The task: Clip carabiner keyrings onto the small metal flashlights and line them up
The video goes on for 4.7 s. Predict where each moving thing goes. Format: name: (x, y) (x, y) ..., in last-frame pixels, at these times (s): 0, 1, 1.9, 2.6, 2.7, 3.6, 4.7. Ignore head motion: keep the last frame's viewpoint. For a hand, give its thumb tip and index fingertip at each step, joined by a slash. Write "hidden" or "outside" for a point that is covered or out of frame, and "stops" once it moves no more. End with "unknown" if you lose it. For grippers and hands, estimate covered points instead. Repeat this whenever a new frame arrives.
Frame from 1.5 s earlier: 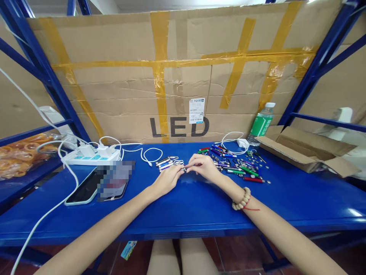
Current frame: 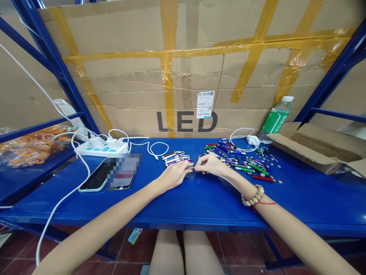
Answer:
green metal flashlight: (189, 168) (188, 160) (188, 164) (187, 162) (186, 161) (184, 162) (185, 163)
left hand: (191, 169)/(192, 167) (188, 161)/(191, 159) (188, 165)/(192, 164) (189, 164)/(191, 161) (188, 163)/(190, 159) stops
right hand: (191, 169)/(196, 169) (192, 161)/(192, 158) (193, 165)/(194, 166) (189, 164)/(195, 165) (190, 160)/(194, 162) (203, 156)/(204, 156) (242, 143)/(243, 145)

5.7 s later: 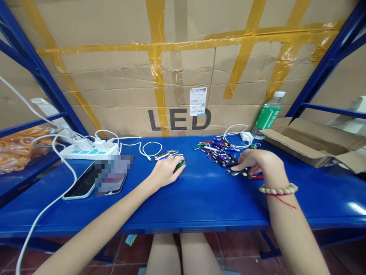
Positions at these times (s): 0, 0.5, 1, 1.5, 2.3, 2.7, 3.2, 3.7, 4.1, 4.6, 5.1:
green metal flashlight: (180, 165) (179, 164) (178, 163) (176, 162) hidden hidden hidden hidden (173, 159) (177, 164) (180, 163)
left hand: (184, 165)/(184, 161) (183, 165)/(182, 161) (182, 164)/(181, 160) (181, 163)/(179, 159) (133, 147)/(131, 147) (123, 155)/(122, 151) (123, 153)/(118, 150) (154, 145)/(156, 149) (174, 160)/(174, 160) (179, 166)/(178, 164) (181, 165)/(180, 162)

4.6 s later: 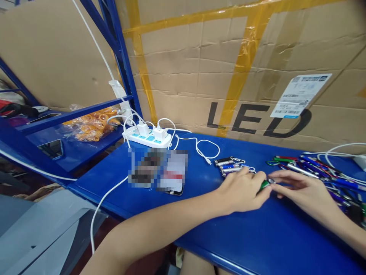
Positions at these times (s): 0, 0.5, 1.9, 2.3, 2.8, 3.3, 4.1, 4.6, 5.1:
green metal flashlight: (264, 185) (268, 184) (260, 179) (264, 181) (265, 181) (269, 184) (263, 177) (264, 181) (270, 192)
left hand: (272, 189)/(262, 183) (276, 190)/(265, 181) (266, 185)/(265, 179) (271, 187)/(265, 182) (271, 187)/(268, 181) (272, 188)/(277, 183) (267, 179)/(269, 174) (266, 184)/(268, 180) (272, 195)/(271, 194)
right hand: (268, 185)/(268, 179) (270, 182)/(268, 179) (283, 179)/(273, 171) (280, 183)/(271, 174) (280, 184)/(266, 173) (280, 187)/(269, 176) (286, 187)/(276, 179) (281, 190)/(274, 187) (280, 201)/(282, 201)

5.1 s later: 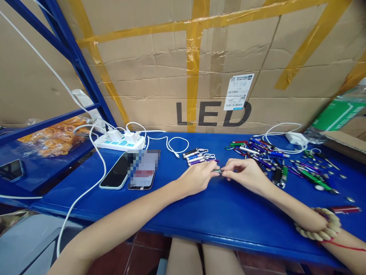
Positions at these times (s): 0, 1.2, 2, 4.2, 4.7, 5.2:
green metal flashlight: (216, 171) (213, 165) (216, 170) (215, 166) (208, 159) (207, 162)
left hand: (217, 173)/(217, 172) (219, 167)/(220, 162) (219, 169)/(221, 166) (221, 171)/(219, 165) (212, 162)/(210, 156) (214, 165)/(210, 158)
right hand: (219, 176)/(224, 176) (224, 163)/(225, 164) (231, 170)/(223, 164) unknown

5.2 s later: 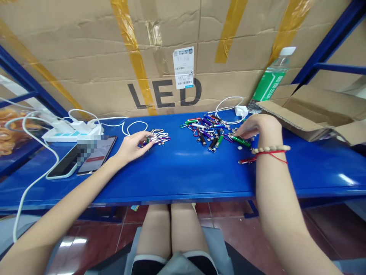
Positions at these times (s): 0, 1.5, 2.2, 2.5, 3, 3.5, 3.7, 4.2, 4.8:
green metal flashlight: (148, 141) (152, 150) hidden hidden hidden hidden hidden (157, 146) (156, 145)
small metal end cap: hidden hidden hidden hidden (148, 160) (150, 156) (153, 149) (158, 144) hidden
left hand: (154, 142)/(153, 137) (159, 148)/(159, 144) (115, 125)/(116, 127) (101, 133)/(102, 131) (103, 131)/(91, 132) (107, 124)/(98, 122) (137, 131)/(135, 127) (158, 151)/(158, 145) (159, 150)/(158, 146)

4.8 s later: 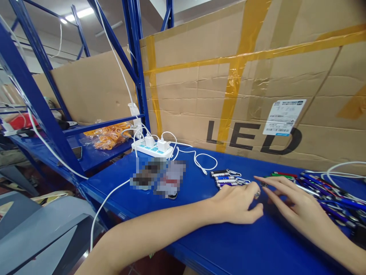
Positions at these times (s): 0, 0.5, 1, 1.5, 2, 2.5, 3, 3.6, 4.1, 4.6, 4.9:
green metal flashlight: (256, 196) (264, 200) (257, 188) (256, 188) (261, 186) (265, 190) (258, 188) (259, 192) (257, 193) (263, 190) (264, 186)
left hand: (263, 205)/(256, 197) (267, 208)/(262, 198) (264, 190)/(257, 190) (265, 192)/(261, 190) (268, 192)/(266, 189) (270, 196)/(268, 186) (234, 179)/(240, 171) (237, 181)/(243, 183) (238, 182)/(242, 182) (255, 184)/(262, 187) (273, 190)/(267, 193)
right hand: (264, 192)/(255, 180) (271, 187)/(258, 178) (263, 197)/(261, 190) (268, 194)/(267, 187) (269, 189)/(266, 187) (272, 191)/(263, 182) (273, 188)/(262, 180) (271, 190)/(259, 182) (270, 192)/(258, 182) (272, 190)/(260, 181) (274, 189)/(261, 178)

